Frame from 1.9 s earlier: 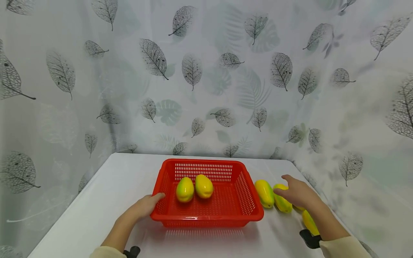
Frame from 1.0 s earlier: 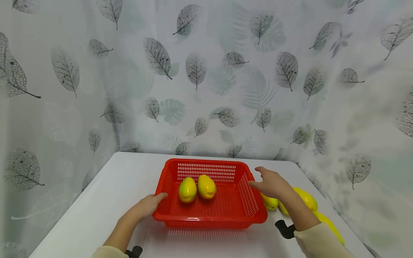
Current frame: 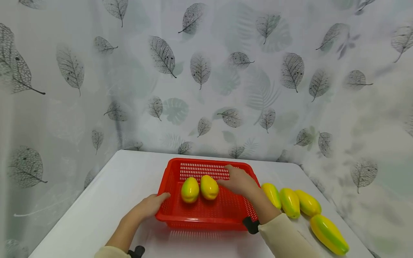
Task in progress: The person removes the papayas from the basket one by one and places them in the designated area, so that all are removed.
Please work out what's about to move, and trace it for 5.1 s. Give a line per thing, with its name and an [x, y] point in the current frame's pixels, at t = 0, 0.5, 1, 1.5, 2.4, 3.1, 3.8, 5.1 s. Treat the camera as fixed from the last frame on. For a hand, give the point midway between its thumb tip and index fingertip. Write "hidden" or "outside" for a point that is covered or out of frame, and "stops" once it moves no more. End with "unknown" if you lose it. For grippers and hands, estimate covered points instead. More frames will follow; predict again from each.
yellow-green papaya: [209, 187] [209, 187] [209, 187] [209, 187] [213, 187] [214, 190] [213, 193] [212, 195]
right hand: [224, 176] [213, 175] [208, 174] [206, 174] [207, 186] [209, 189] [209, 192] [206, 195]

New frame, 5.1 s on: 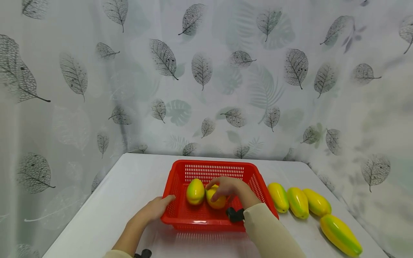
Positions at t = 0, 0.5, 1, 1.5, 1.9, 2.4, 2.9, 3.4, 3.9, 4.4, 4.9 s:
yellow-green papaya: [216, 196] [216, 196] [219, 191] [223, 188] [229, 185] [242, 187] [259, 191] [273, 195] [286, 200] [297, 209] [304, 217]
right hand: [210, 196] [212, 197] [216, 193] [221, 190] [228, 187] [241, 190] [259, 194] [274, 197] [286, 203] [299, 210] [305, 217]

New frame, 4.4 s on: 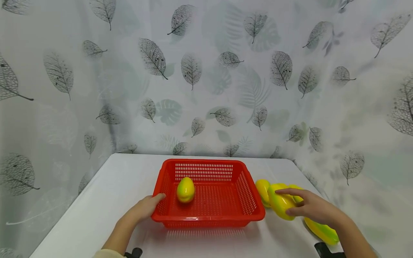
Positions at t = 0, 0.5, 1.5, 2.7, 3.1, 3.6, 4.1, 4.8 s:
yellow-green papaya: [282, 202] [289, 210] [294, 220] [295, 226] [296, 226] [295, 226] [293, 224] [293, 224]
right hand: [284, 203] [289, 210] [292, 219] [293, 225] [293, 225] [291, 223] [292, 217] [279, 196]

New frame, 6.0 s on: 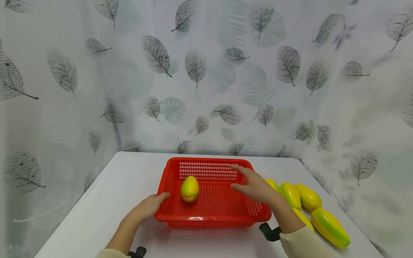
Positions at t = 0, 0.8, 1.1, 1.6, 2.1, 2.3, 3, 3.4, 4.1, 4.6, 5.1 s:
right hand: [233, 176] [206, 177] [198, 184] [191, 193] [187, 193] [186, 194] [186, 197] [185, 196] [186, 195] [188, 195] [192, 192]

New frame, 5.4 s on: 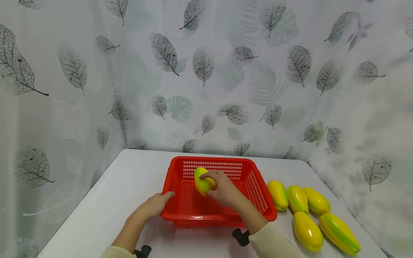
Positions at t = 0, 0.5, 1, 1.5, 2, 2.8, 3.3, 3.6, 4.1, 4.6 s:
yellow-green papaya: [204, 181] [212, 177] [224, 174] [242, 178] [262, 184] [290, 200] [290, 217] [288, 220] [285, 226] [284, 228]
right hand: [205, 187] [213, 183] [224, 180] [242, 182] [261, 189] [287, 206] [287, 221] [284, 226] [282, 234] [280, 235]

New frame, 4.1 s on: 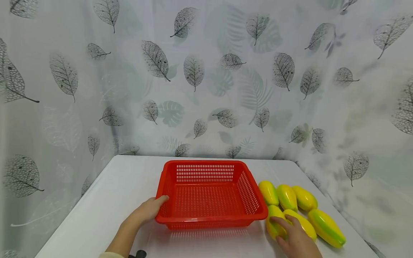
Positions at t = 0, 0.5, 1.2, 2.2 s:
right hand: [274, 231] [271, 232] [271, 229] [263, 196]

